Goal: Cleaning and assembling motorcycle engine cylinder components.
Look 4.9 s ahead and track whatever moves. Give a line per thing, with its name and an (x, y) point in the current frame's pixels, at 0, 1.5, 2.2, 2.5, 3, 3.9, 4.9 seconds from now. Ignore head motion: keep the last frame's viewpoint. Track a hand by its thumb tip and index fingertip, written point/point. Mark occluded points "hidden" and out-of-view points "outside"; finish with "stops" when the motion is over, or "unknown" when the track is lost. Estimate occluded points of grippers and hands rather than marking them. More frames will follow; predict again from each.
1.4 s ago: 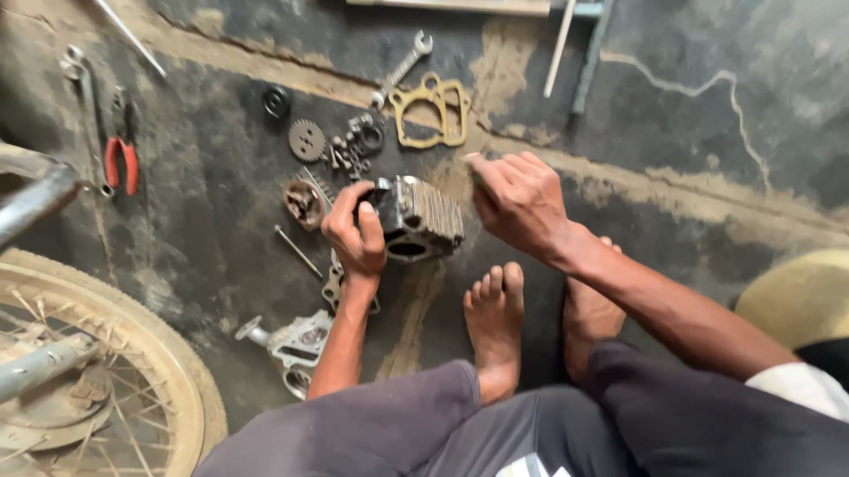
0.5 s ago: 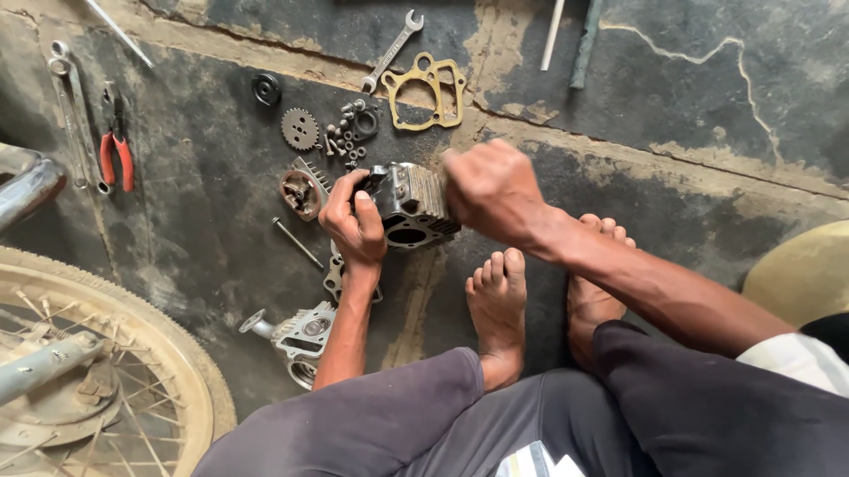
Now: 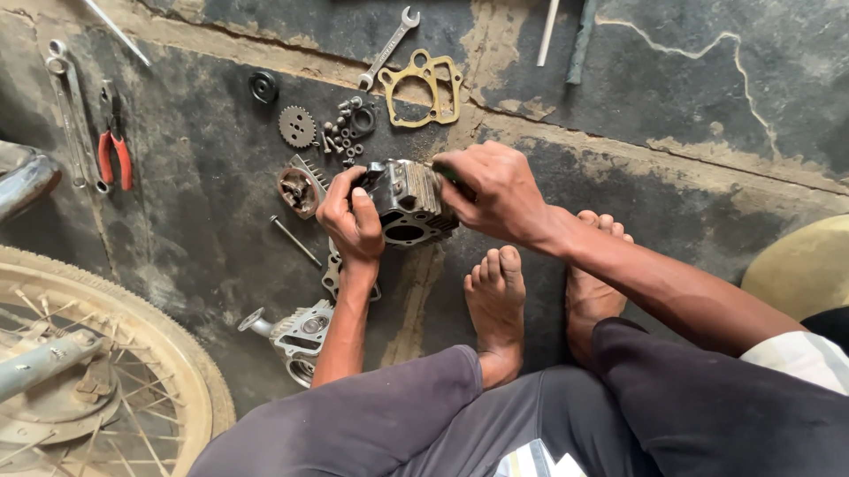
green-handled scraper blade: (454, 178) (453, 205) hidden hidden hidden (452, 175) (457, 179)
right hand: (437, 182)/(436, 164) (450, 212)/(441, 204) (459, 210)/(441, 198) (458, 194)/(439, 180) (465, 229)/(441, 214) (445, 183)/(437, 166) (455, 185)/(445, 173)

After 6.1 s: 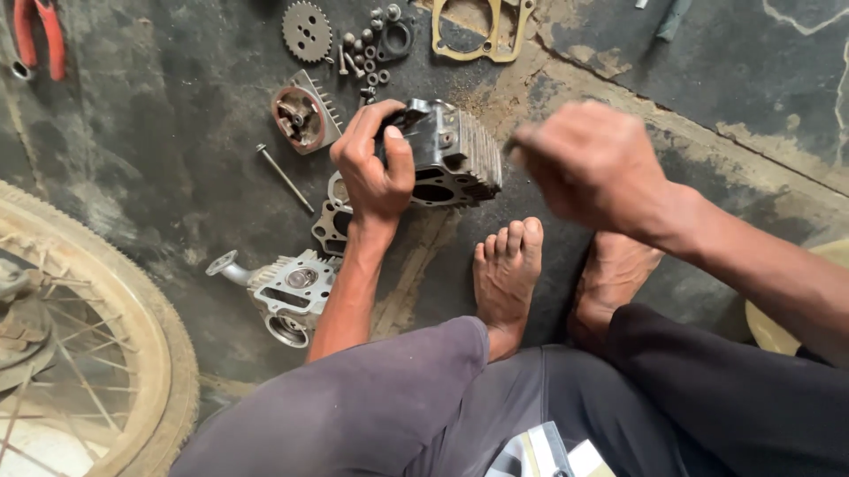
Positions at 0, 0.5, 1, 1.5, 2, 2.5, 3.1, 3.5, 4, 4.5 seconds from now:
finned metal engine cylinder block: (446, 154) (447, 152) (448, 152) (444, 150) (444, 148) (455, 148) (522, 157) (462, 188) (477, 180) (486, 174)
green-handled scraper blade: (523, 150) (507, 149) (491, 149) (497, 162) (517, 139) (652, 147) (720, 151) (602, 185) (556, 179) (564, 177)
left hand: (394, 126)/(397, 107) (397, 126)/(398, 104) (401, 129)/(398, 104) (411, 129)/(402, 104) (461, 133)/(409, 102) (459, 175)/(418, 112) (512, 197)/(516, 125) (459, 224)/(424, 159) (480, 213)/(450, 140) (494, 206)/(457, 135)
right hand: (519, 150)/(525, 145) (493, 166)/(506, 154) (493, 158)/(520, 146) (496, 176)/(527, 170) (511, 146)/(539, 142) (662, 145)/(647, 166) (735, 150)/(703, 174) (593, 193)/(593, 170) (550, 185)/(545, 168) (559, 178)/(562, 165)

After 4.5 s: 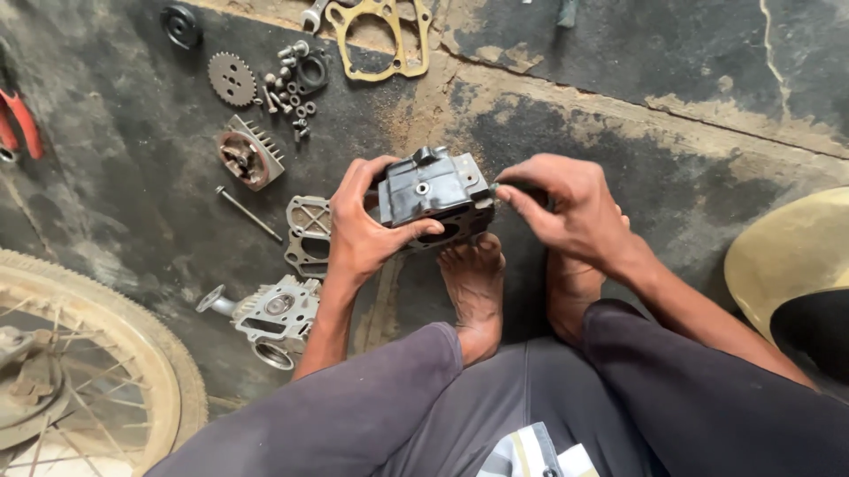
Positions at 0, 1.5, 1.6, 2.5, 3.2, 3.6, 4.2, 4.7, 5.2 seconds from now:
finned metal engine cylinder block: (432, 197) (399, 209) (395, 207) (401, 204) (397, 199) stops
green-handled scraper blade: (508, 189) (470, 199) (465, 241) (476, 197) (465, 229) (468, 240) (475, 200) (480, 209) (481, 188)
left hand: (444, 228)/(398, 164) (355, 234)/(357, 175) (347, 231)/(354, 173) (349, 217)/(358, 169) (344, 205)/(353, 163) (348, 198)/(358, 163) stops
right hand: (502, 193)/(504, 177) (471, 199)/(468, 185) (474, 252)/(458, 230) (478, 203)/(471, 190) (461, 237)/(460, 219) (468, 245)/(467, 229) (473, 208)/(474, 193) (483, 219)/(480, 201) (481, 193)/(482, 179)

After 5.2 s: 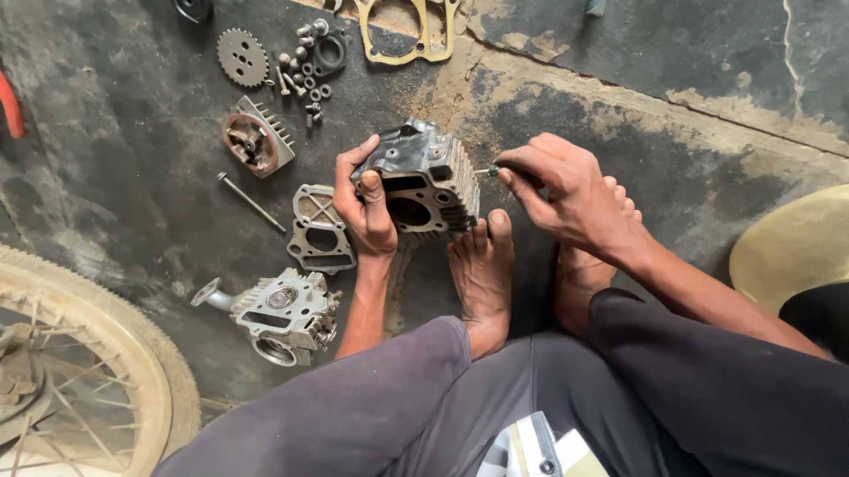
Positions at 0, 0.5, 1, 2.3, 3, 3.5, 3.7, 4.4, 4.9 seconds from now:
green-handled scraper blade: (503, 171) (501, 166) (498, 191) (503, 175) (490, 180) (519, 159) (495, 170) (508, 171) (497, 156)
left hand: (369, 176)/(373, 140) (370, 178)/(374, 142) (372, 177)/(376, 141) (371, 163)/(375, 131) (378, 159)/(377, 132) (375, 161)/(373, 133) (374, 160)/(375, 134) (383, 157)/(381, 129) (376, 158)/(378, 134)
right hand: (503, 175)/(505, 161) (499, 167)/(500, 155) (501, 194)/(497, 180) (506, 175)/(504, 163) (492, 185)/(489, 169) (520, 159)/(514, 149) (494, 174)/(494, 159) (503, 181)/(501, 169) (487, 156)/(506, 152)

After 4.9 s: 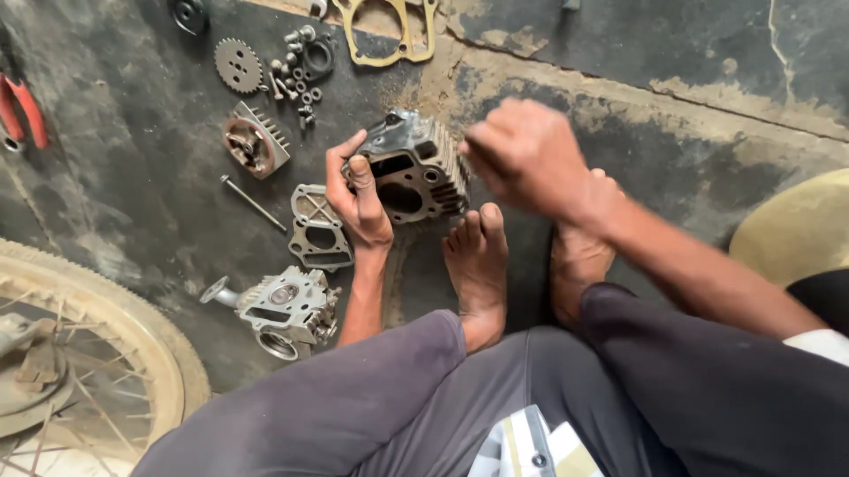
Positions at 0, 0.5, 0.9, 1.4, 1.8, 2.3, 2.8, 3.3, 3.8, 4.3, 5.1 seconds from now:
green-handled scraper blade: (472, 150) (502, 151) (480, 170) (483, 187) (481, 170) (465, 217) (467, 183) (457, 214) (463, 190) (472, 190) (528, 191)
left hand: (357, 157)/(362, 136) (344, 166)/(353, 134) (339, 171)/(350, 137) (343, 174)/(351, 139) (342, 178)/(352, 141) (348, 171)/(357, 140) (345, 165)/(352, 139) (356, 158)/(350, 142) (355, 158)/(349, 143) (373, 156)/(352, 141) (377, 156)/(353, 136)
right hand: (462, 151)/(480, 146) (500, 158)/(501, 140) (469, 175)/(473, 163) (481, 196)/(478, 182) (480, 176)/(481, 161) (480, 226)/(461, 212) (469, 190)/(463, 172) (458, 223)/(457, 203) (455, 199)/(460, 181) (460, 194)/(461, 178) (512, 186)/(523, 185)

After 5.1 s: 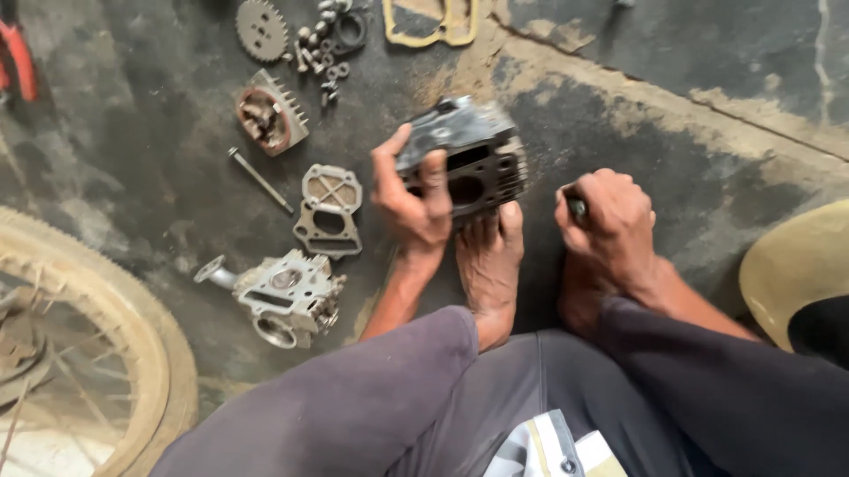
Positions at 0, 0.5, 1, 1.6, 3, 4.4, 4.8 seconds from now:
green-handled scraper blade: (576, 204) (564, 180) (554, 163) (552, 183) (553, 168) (531, 181) (525, 216)
left hand: (436, 154)/(404, 128) (408, 137)/(403, 120) (420, 139)/(409, 121) (413, 142)/(409, 116) (423, 134)/(412, 116) (412, 115)/(411, 112) (409, 115)/(409, 107)
right hand: (558, 197)/(572, 197) (557, 183)/(546, 172) (555, 155)/(546, 160) (545, 186)/(548, 175) (544, 169)/(551, 158) (522, 191)/(530, 183) (521, 234)/(511, 210)

